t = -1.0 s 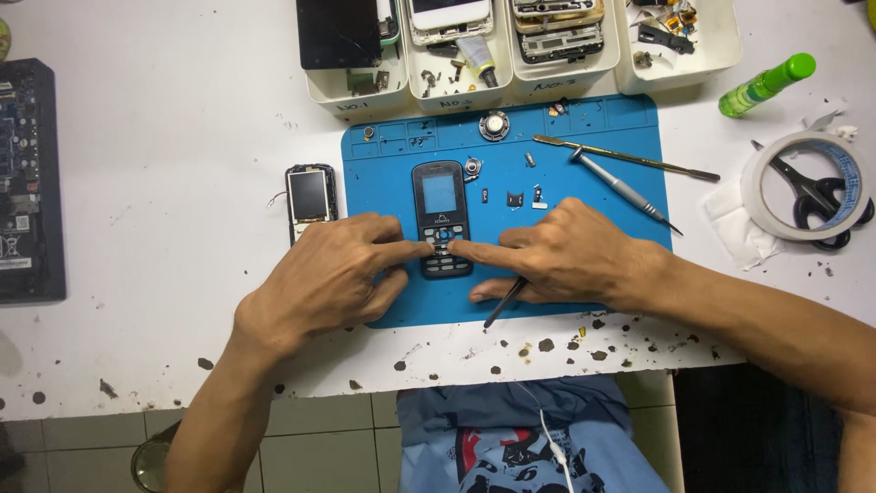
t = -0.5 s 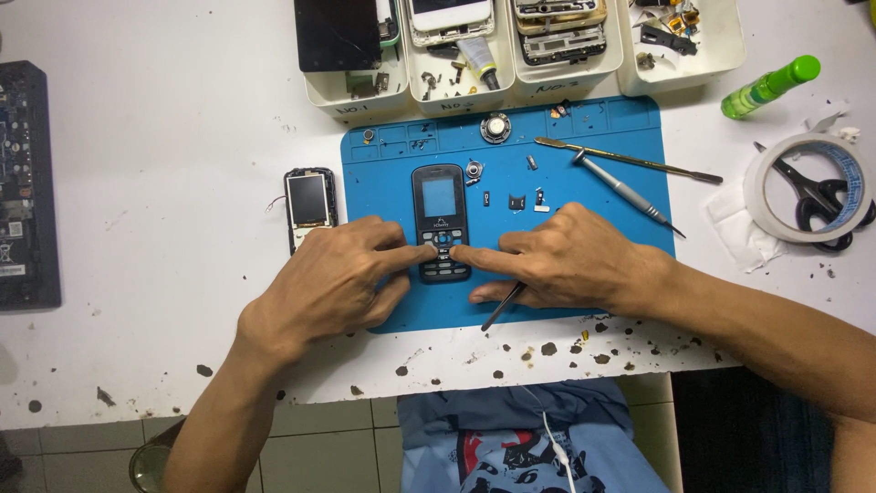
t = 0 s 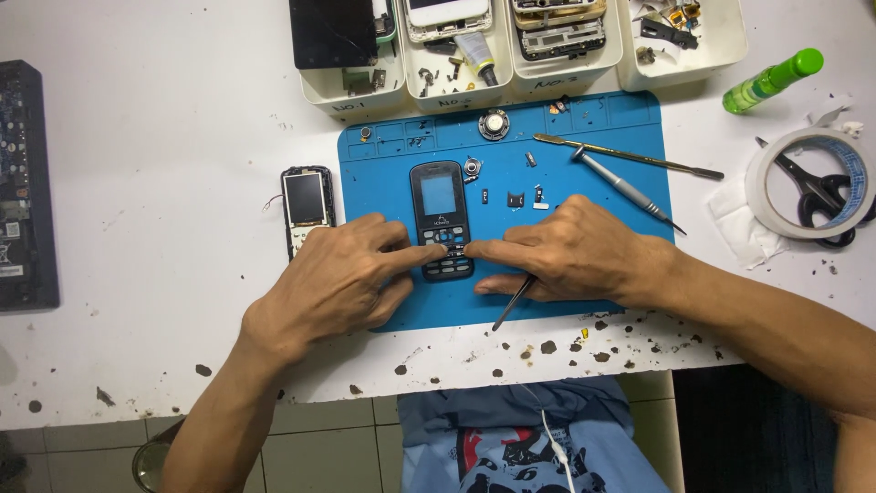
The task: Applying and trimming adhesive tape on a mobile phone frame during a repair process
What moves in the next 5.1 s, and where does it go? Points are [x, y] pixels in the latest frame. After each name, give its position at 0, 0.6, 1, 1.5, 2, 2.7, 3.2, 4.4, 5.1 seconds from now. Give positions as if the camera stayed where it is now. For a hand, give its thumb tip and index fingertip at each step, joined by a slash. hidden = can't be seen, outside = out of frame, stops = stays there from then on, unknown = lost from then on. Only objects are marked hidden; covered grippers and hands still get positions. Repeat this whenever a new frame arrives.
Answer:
black phone front housing: [441, 220] [441, 220] [444, 222] [444, 222] [443, 226] [461, 198] [468, 190] [470, 201] [479, 205]
black tweezers: [517, 297] [506, 301] [530, 263] [530, 237] [477, 234] [516, 246] [554, 205] [545, 225] [542, 227]
left hand: [406, 268]/[435, 255] [410, 276]/[444, 253] [398, 265]/[427, 249] [397, 243]/[409, 241] [391, 220]/[394, 196] [464, 235]/[456, 174] [471, 232]/[469, 169] [476, 238]/[469, 186] [480, 245]/[479, 193]
right hand: [479, 285]/[476, 253] [472, 285]/[467, 253] [493, 269]/[478, 232] [506, 243]/[496, 209] [475, 313]/[438, 149] [472, 275]/[498, 122] [503, 229]/[497, 207] [500, 230]/[502, 232] [493, 241]/[502, 242]

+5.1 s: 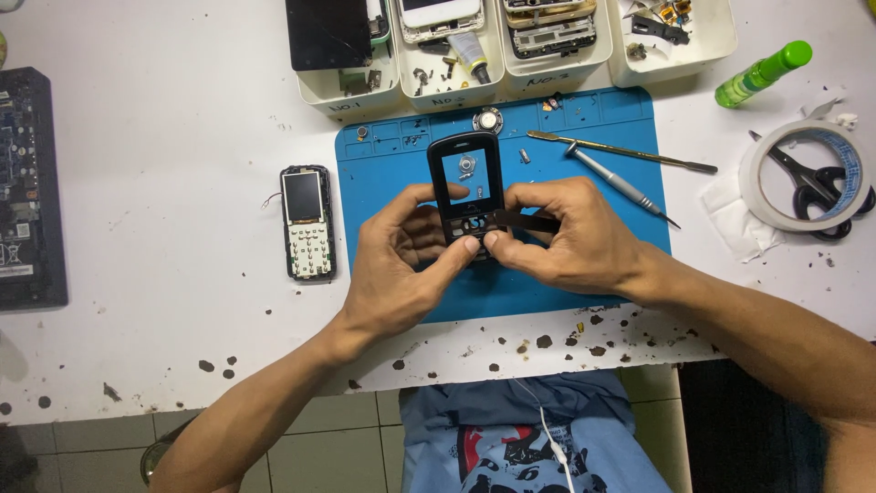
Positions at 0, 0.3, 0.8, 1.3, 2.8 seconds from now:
black tweezers: [531, 222] [524, 224] [522, 228] [528, 233] [522, 238]
left hand: [470, 240]/[468, 189] [465, 244]/[476, 193] [471, 247]/[482, 194] [459, 241]/[456, 198] [466, 241]/[455, 211]

